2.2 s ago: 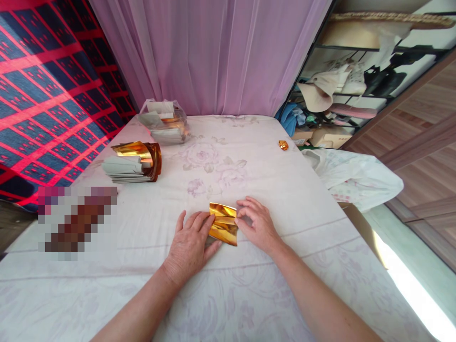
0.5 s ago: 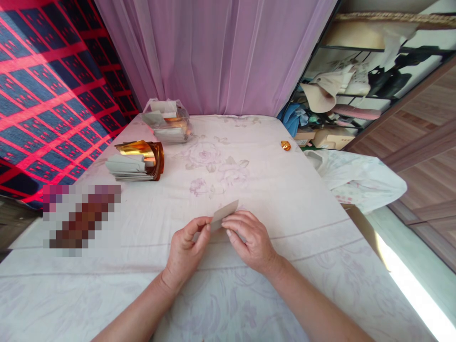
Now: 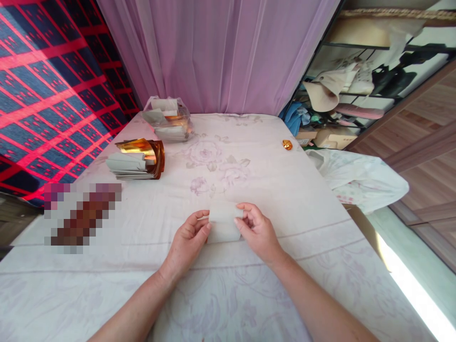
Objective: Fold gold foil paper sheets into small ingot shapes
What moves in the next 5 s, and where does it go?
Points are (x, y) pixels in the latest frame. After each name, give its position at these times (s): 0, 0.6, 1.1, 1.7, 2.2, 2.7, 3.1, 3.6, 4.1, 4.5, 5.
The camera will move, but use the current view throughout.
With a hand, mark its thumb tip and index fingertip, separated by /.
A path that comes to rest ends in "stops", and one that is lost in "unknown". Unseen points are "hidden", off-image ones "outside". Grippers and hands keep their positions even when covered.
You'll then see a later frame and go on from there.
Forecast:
gold foil paper sheet with grey back: (224, 221) (222, 218) (222, 216) (221, 217) (223, 217) (221, 217) (221, 216) (220, 216) (217, 213) (217, 213) (219, 219)
left hand: (212, 224)/(211, 215) (216, 235)/(220, 222) (220, 240)/(219, 219) (219, 241)/(218, 218) (217, 239)/(218, 219) (217, 239)/(219, 218) (219, 238)/(219, 218) (217, 238)/(219, 219) (203, 230)/(213, 223) (206, 233)/(215, 222) (207, 233)/(210, 230)
right hand: (236, 220)/(235, 209) (231, 209)/(226, 197) (231, 206)/(227, 207) (229, 210)/(227, 211) (242, 212)/(236, 212) (247, 234)/(229, 225) (234, 228)/(223, 224) (227, 232)/(219, 228) (225, 232)/(220, 230) (228, 229)/(223, 229) (230, 231)/(223, 228)

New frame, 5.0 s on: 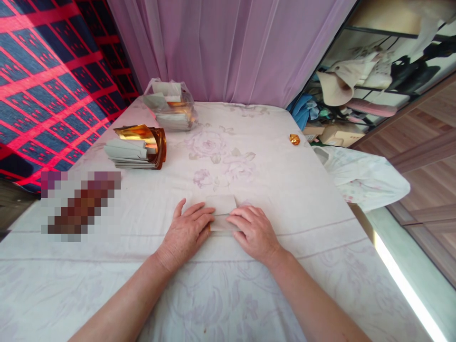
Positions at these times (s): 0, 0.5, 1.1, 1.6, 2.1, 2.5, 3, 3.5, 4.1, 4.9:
left hand: (209, 226)/(213, 223) (212, 222)/(212, 223) (211, 219)/(219, 213) (212, 220)/(218, 215) (211, 220)/(217, 215) (223, 235)/(230, 220) (227, 239)/(229, 220) stops
right hand: (234, 225)/(226, 222) (233, 215)/(232, 219) (232, 211)/(236, 217) (233, 210)/(236, 217) (233, 210)/(237, 217) (233, 210)/(237, 217) (234, 210)/(237, 217) (234, 210)/(237, 216) (234, 210)/(236, 212) (235, 210)/(230, 210)

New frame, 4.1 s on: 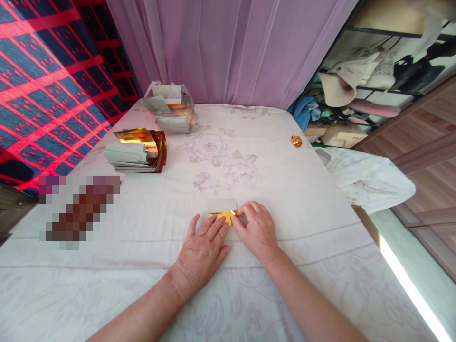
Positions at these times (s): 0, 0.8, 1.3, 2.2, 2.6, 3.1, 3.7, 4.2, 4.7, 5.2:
right hand: (236, 214)/(238, 216) (236, 214)/(231, 214) (235, 215)/(231, 213) (240, 218)/(232, 212) (242, 219)/(233, 212) (234, 214)/(235, 213) (240, 213)/(238, 213) (238, 216)/(229, 216) stops

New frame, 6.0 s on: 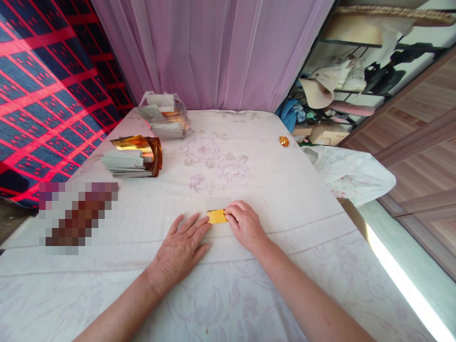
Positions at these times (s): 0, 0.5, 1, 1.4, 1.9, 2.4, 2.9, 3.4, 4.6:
left hand: (207, 243)/(210, 226) (204, 240)/(210, 224) (201, 232)/(208, 225) (217, 233)/(222, 219) (218, 223)/(222, 220) (214, 221)/(222, 219) (214, 222)/(222, 216) (215, 222)/(223, 219) (215, 222)/(223, 222)
right hand: (229, 214)/(224, 216) (218, 219)/(224, 216) (229, 215)/(221, 214) (228, 217)/(219, 213) (225, 207)/(223, 211) (226, 209)/(221, 210) (231, 210)/(220, 209) stops

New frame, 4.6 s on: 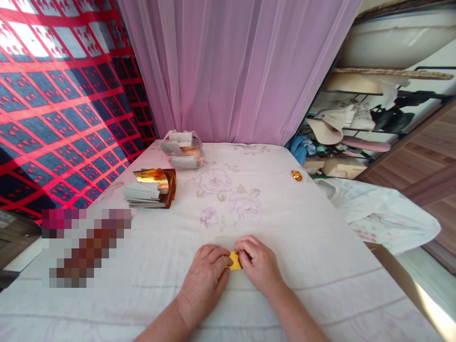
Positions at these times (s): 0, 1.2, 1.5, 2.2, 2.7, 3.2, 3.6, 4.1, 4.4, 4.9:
gold foil paper sheet with grey back: (234, 259) (232, 260) (235, 260) (232, 251) stops
left hand: (226, 267)/(235, 267) (225, 269)/(235, 260) (225, 267)/(234, 262) (224, 264)/(230, 256) stops
right hand: (245, 251)/(235, 253) (246, 255)/(235, 257) (249, 249)/(239, 249) (245, 240)/(240, 232) (256, 236)/(253, 224) (256, 234)/(255, 222) (256, 233)/(254, 222) (256, 230)/(255, 222) (258, 228)/(257, 227) (258, 228)/(257, 227)

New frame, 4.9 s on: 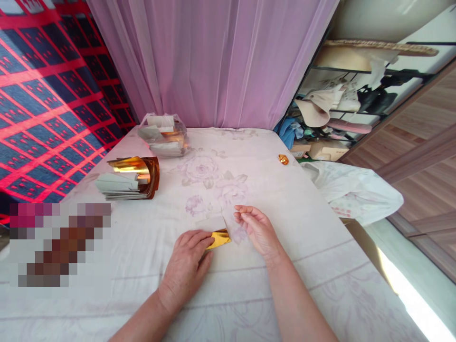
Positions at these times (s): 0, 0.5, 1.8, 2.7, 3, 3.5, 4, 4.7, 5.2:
right hand: (242, 214)/(242, 212) (242, 215)/(241, 212) (241, 215)/(241, 210) (238, 226)/(231, 220) (240, 227)/(229, 217) (239, 225)/(228, 216) (238, 226)/(228, 216) (223, 243)/(218, 237) (219, 245)/(212, 246)

